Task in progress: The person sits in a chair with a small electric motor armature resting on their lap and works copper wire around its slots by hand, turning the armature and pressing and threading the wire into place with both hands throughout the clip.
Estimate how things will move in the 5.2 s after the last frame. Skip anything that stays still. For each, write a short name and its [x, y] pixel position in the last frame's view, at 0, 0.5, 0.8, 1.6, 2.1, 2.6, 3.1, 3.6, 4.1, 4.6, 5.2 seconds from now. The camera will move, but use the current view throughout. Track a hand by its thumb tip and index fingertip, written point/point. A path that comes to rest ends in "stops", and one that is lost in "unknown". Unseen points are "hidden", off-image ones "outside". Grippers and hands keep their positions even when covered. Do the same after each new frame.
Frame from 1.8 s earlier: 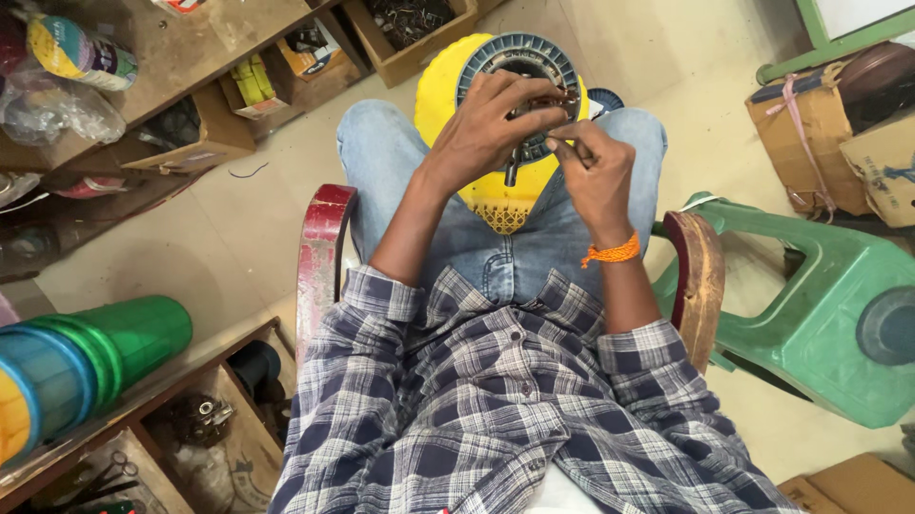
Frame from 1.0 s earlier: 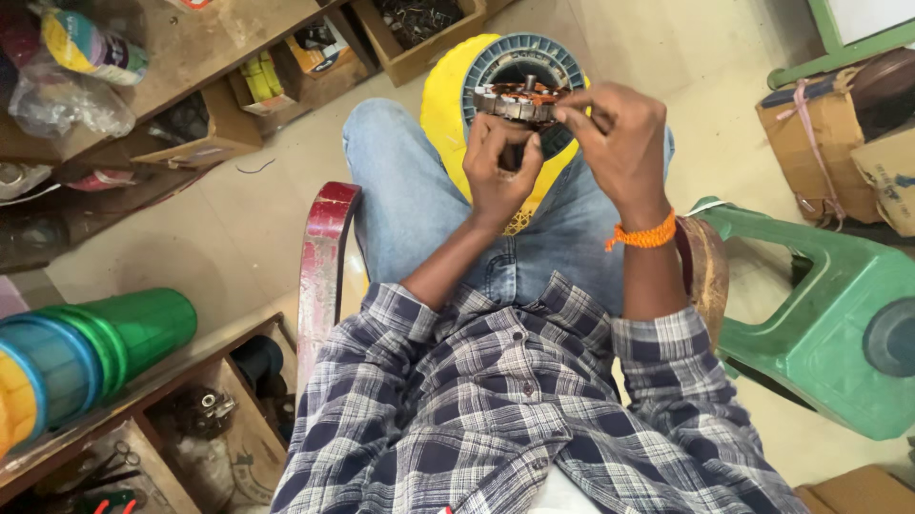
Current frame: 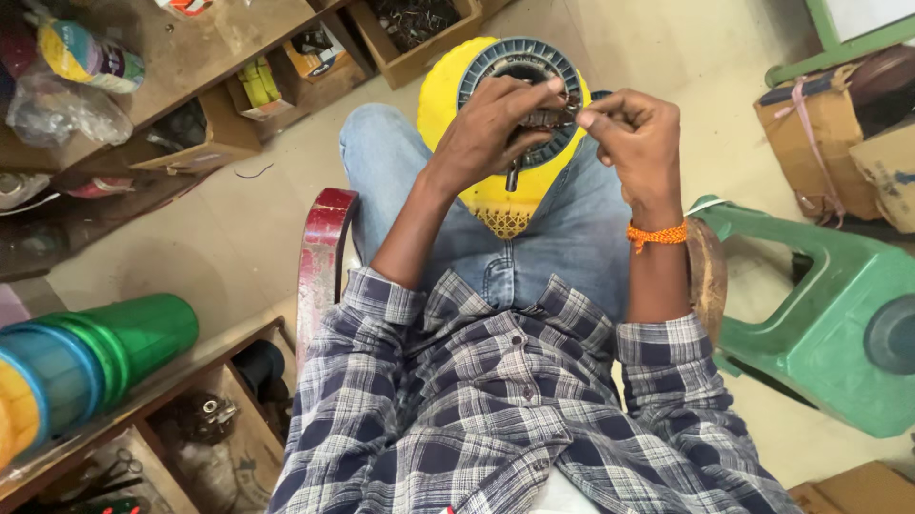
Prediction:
small dark wire-guide tool: [612, 117] [590, 142] [578, 162] [576, 105] [609, 94] [600, 140] [567, 166] [554, 179] [588, 184] [589, 106] [601, 68]
left hand: [549, 142]/[557, 75] [551, 142]/[571, 87] [540, 144]/[554, 130] [531, 139]/[526, 141] [550, 145]/[539, 130] [548, 147]/[554, 72] [539, 139]/[563, 95] [531, 133]/[553, 100] [545, 161]/[543, 153] [544, 133]/[547, 133] [545, 129]/[547, 132]
right hand: [580, 116]/[584, 116] [562, 138]/[567, 134] [553, 152]/[563, 150] [545, 97]/[552, 93] [580, 85]/[584, 85] [570, 135]/[579, 132] [544, 152]/[550, 149] [534, 169]/[539, 166] [559, 178]/[563, 172] [553, 103]/[561, 96] [573, 64]/[580, 62]

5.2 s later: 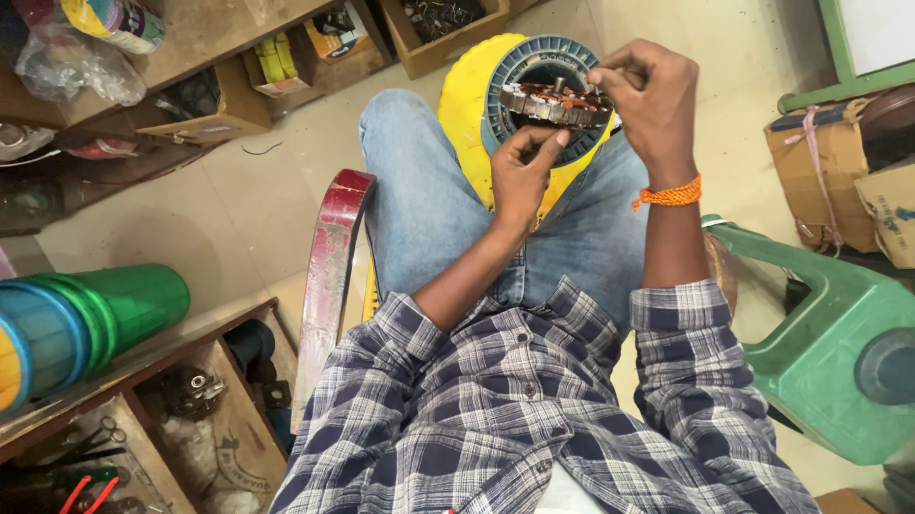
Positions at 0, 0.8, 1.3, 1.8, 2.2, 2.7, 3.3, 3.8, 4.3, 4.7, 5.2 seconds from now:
copper-wound motor armature: [552, 107] [550, 117] [550, 112] [543, 105] [541, 105] [544, 109] [543, 115] [546, 118] [532, 104] [530, 106] [538, 105]
small dark wire-guide tool: [626, 77] [605, 156] [574, 172] [616, 168] [601, 92] [635, 112] [597, 165] [578, 163] [584, 192] [584, 117] [591, 80]
left hand: [563, 133]/[564, 136] [560, 145]/[580, 89] [549, 145]/[567, 133] [542, 143]/[535, 142] [550, 132]/[545, 137] [566, 153]/[557, 142] [553, 145]/[572, 72] [560, 144]/[576, 129] [541, 158]/[541, 156] [533, 139]/[534, 141] [542, 127]/[541, 133]
right hand: [598, 70]/[605, 69] [579, 156]/[585, 151] [553, 163]/[562, 164] [590, 158]/[594, 154] [573, 86]/[579, 81] [604, 106]/[610, 101] [571, 166]/[575, 160] [559, 152]/[569, 146] [566, 186]/[569, 180] [563, 107]/[566, 98] [568, 72]/[571, 66]

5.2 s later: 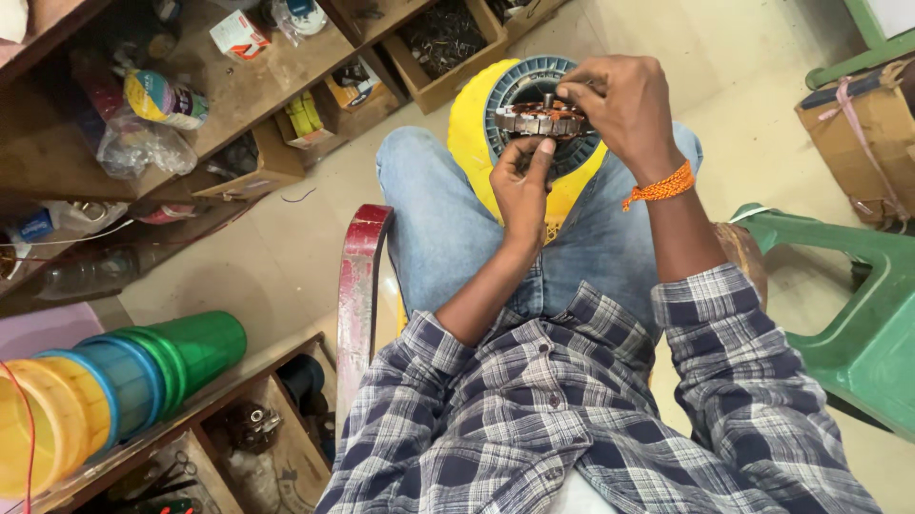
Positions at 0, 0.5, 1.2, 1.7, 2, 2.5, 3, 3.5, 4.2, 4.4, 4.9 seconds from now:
small dark wire-guide tool: [589, 90] [630, 119] [604, 157] [595, 167] [584, 169] [580, 188] [592, 144] [617, 101] [611, 153] [603, 162] [587, 174]
left hand: [549, 141]/[550, 147] [559, 153]/[556, 90] [556, 148]/[562, 80] [549, 149]/[574, 107] [545, 147]/[572, 112] [544, 163]/[554, 157] [539, 158]/[535, 160] [555, 144]/[556, 144] [554, 153]/[555, 81] [561, 149]/[553, 79] [557, 162]/[568, 147]
right hand: [565, 86]/[568, 81] [599, 120]/[605, 116] [578, 151]/[584, 146] [573, 157]/[579, 155] [563, 156]/[570, 154] [564, 174]/[565, 166] [564, 135]/[570, 128] [586, 99]/[591, 100] [583, 156]/[589, 149] [578, 161]/[584, 155] [565, 166]/[570, 164]

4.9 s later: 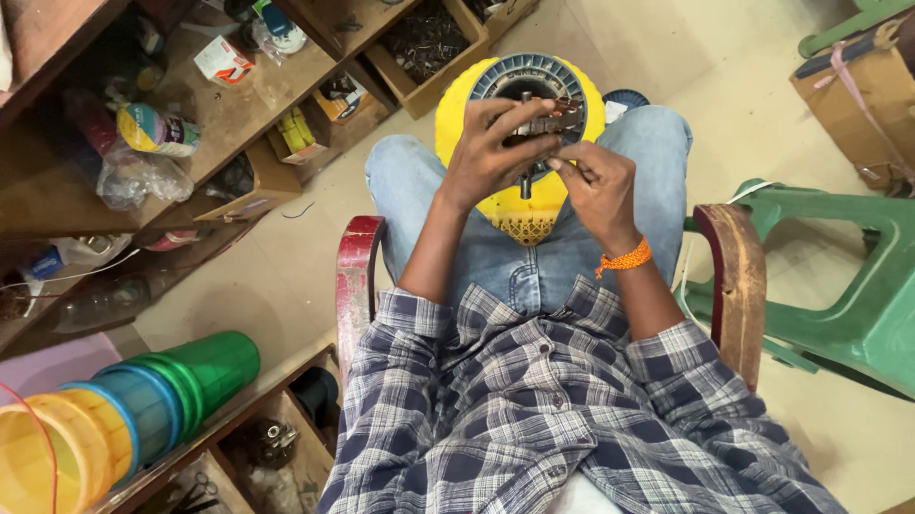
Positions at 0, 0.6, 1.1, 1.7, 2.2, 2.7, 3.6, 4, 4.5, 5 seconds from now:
small dark wire-guide tool: [578, 167] [602, 145] [599, 90] [614, 152] [591, 169] [606, 165] [615, 105] [615, 136] [590, 155] [578, 176]
left hand: [546, 158]/[555, 142] [537, 158]/[528, 163] [548, 146]/[547, 152] [554, 154]/[548, 94] [553, 160]/[562, 145] [550, 163]/[541, 162] [563, 154]/[546, 136] [560, 156]/[549, 78] [554, 152]/[551, 71] [547, 157]/[559, 143]
right hand: [555, 161]/[560, 158] [575, 142]/[577, 135] [569, 91]/[573, 91] [587, 155]/[589, 149] [564, 162]/[568, 157] [577, 166]/[580, 159] [581, 103]/[588, 103] [586, 137]/[593, 134] [563, 147]/[569, 142] [555, 166]/[561, 163]

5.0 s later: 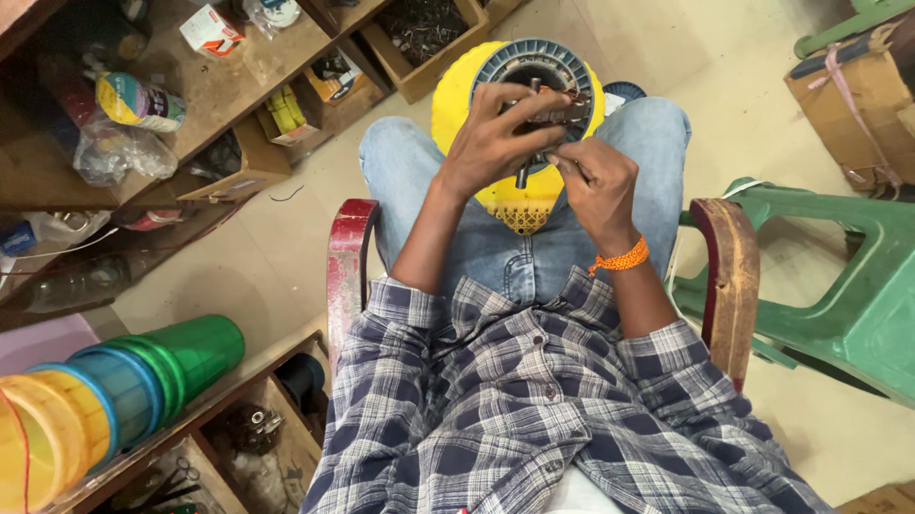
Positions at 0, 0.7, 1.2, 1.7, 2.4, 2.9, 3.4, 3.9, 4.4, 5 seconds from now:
small dark wire-guide tool: [575, 167] [580, 106] [623, 90] [633, 113] [579, 158] [583, 176] [594, 145] [588, 90] [623, 101] [602, 142]
left hand: [544, 146]/[557, 132] [543, 146]/[544, 143] [556, 136]/[558, 143] [562, 144]/[564, 83] [550, 138]/[560, 105] [542, 151]/[555, 141] [538, 142]/[531, 136] [549, 137]/[550, 138] [569, 142]/[567, 94] [561, 143]/[566, 66]
right hand: [552, 156]/[559, 153] [556, 101]/[563, 98] [592, 92]/[593, 87] [603, 117]/[605, 116] [555, 147]/[558, 143] [560, 167]/[563, 163] [564, 137]/[572, 133] [564, 85]/[572, 86] [590, 101]/[600, 103] [574, 134]/[581, 131]

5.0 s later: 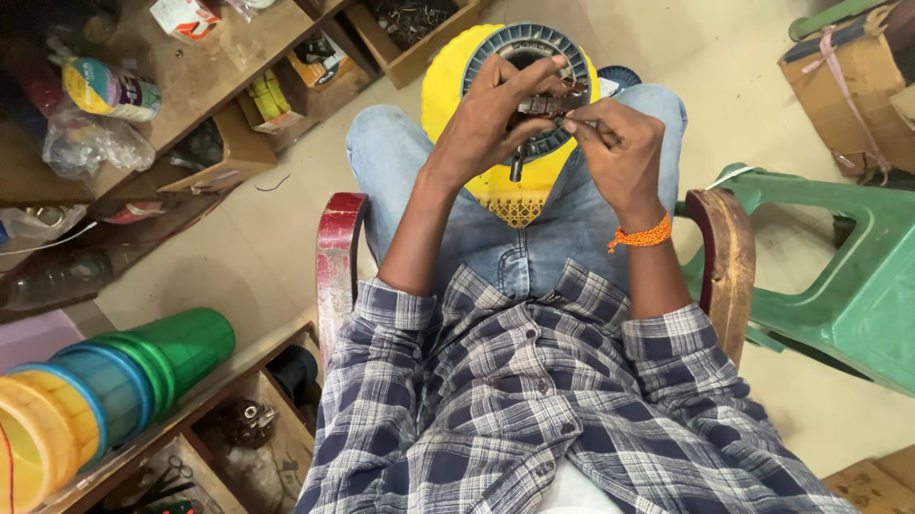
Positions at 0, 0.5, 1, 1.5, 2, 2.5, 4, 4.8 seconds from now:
small dark wire-guide tool: [598, 130] [566, 154] [613, 164] [580, 76] [626, 81] [621, 135] [576, 96] [610, 80]
left hand: [555, 131]/[562, 51] [530, 125]/[557, 107] [542, 147]/[537, 144] [541, 124]/[539, 129] [547, 126]/[547, 126] [557, 137]/[556, 71] [529, 133]/[525, 130] [534, 127]/[527, 132]
right hand: [568, 121]/[575, 118] [541, 142]/[548, 139] [580, 160]/[588, 152] [554, 75]/[560, 73] [591, 83]/[593, 79] [585, 136]/[589, 126] [551, 89]/[553, 84] [571, 83]/[575, 78]

